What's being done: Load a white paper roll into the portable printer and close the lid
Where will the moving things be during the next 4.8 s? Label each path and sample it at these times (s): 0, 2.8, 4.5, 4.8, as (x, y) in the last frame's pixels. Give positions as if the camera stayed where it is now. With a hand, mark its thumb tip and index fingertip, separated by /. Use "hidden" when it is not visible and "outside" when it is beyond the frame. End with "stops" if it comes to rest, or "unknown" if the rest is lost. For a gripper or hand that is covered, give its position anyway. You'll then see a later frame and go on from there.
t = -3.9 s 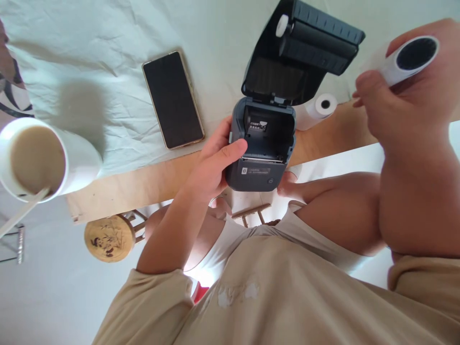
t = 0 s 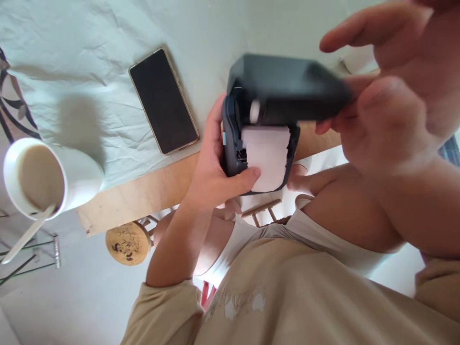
thin white paper roll with wide core: (398, 18) (398, 18) (274, 116) (266, 129)
thick white paper roll with narrow core: (266, 151) (372, 71) hidden hidden
left hand: (262, 169)/(231, 94) (235, 130)/(237, 92) (243, 134)/(232, 91) (243, 135)/(234, 92)
right hand: (347, 103)/(324, 44) (355, 75)/(337, 65) (292, 132)/(276, 106) (292, 135)/(285, 131)

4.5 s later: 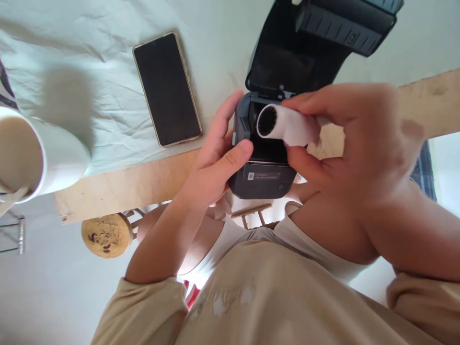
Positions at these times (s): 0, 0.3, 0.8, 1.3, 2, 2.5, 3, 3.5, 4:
black portable printer: (267, 140) (269, 142) (271, 142) (275, 147) (271, 147) (269, 147) (271, 142) (263, 145) (267, 141)
thin white paper roll with wide core: (286, 125) (276, 136) (275, 147) (275, 182) (269, 186) (268, 184) (274, 185) (255, 185) (272, 141)
left hand: (251, 138)/(243, 92) (251, 138)/(245, 93) (266, 172)/(248, 93) (265, 180)/(245, 94) (267, 155)/(259, 124) (266, 156)/(258, 122) (234, 123)/(265, 110) (217, 117)/(251, 118) (242, 131)/(260, 121)
right hand: (299, 142)/(288, 114) (298, 145)/(293, 140) (278, 188)/(286, 180) unknown

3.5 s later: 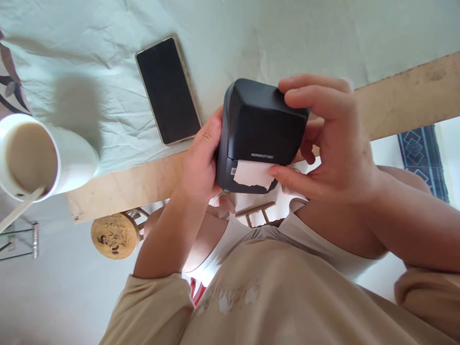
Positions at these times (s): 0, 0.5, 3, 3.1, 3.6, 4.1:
thin white paper roll with wide core: (254, 173) (268, 129) (417, 43) stops
thick white paper roll with narrow core: (346, 86) (346, 86) (289, 128) (287, 125) (268, 145) (267, 147)
left hand: (215, 112)/(248, 111) (239, 122)/(256, 113) (239, 125)/(255, 116) (239, 126)/(254, 115) (244, 141)/(246, 97) (264, 161)/(241, 89)
right hand: (272, 173)/(282, 101) (315, 115)/(294, 106) (288, 137)/(292, 128) (288, 134)/(293, 127) (272, 173)/(280, 171) unknown

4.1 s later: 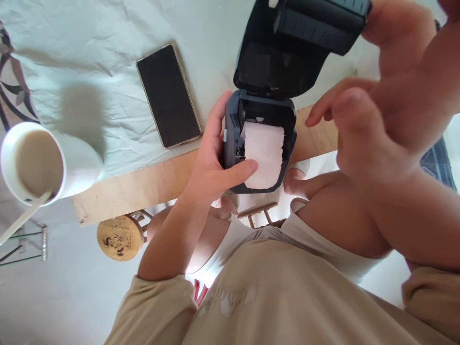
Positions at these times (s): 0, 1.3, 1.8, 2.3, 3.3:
thick white paper roll with narrow core: (263, 149) (264, 178) (257, 176) (269, 144) (369, 69)
left hand: (260, 163)/(237, 92) (222, 119)/(246, 105) (217, 115)/(240, 104) (240, 126)/(250, 102) (235, 128)/(238, 103)

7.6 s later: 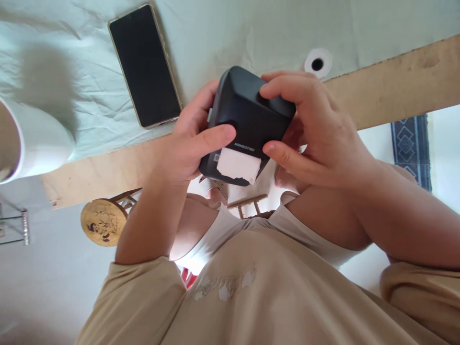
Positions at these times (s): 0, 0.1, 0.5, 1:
black portable printer: (247, 125) (249, 124) (250, 118) (256, 118)
thin white paper roll with wide core: (239, 166) (239, 164) (243, 162) (252, 162)
left hand: (246, 129)/(245, 84) (246, 128)/(246, 82) (253, 132)/(246, 83) (255, 129)/(251, 83)
right hand: (269, 150)/(262, 96) (270, 150)/(263, 95) (273, 142)/(258, 94) (275, 143)/(253, 96)

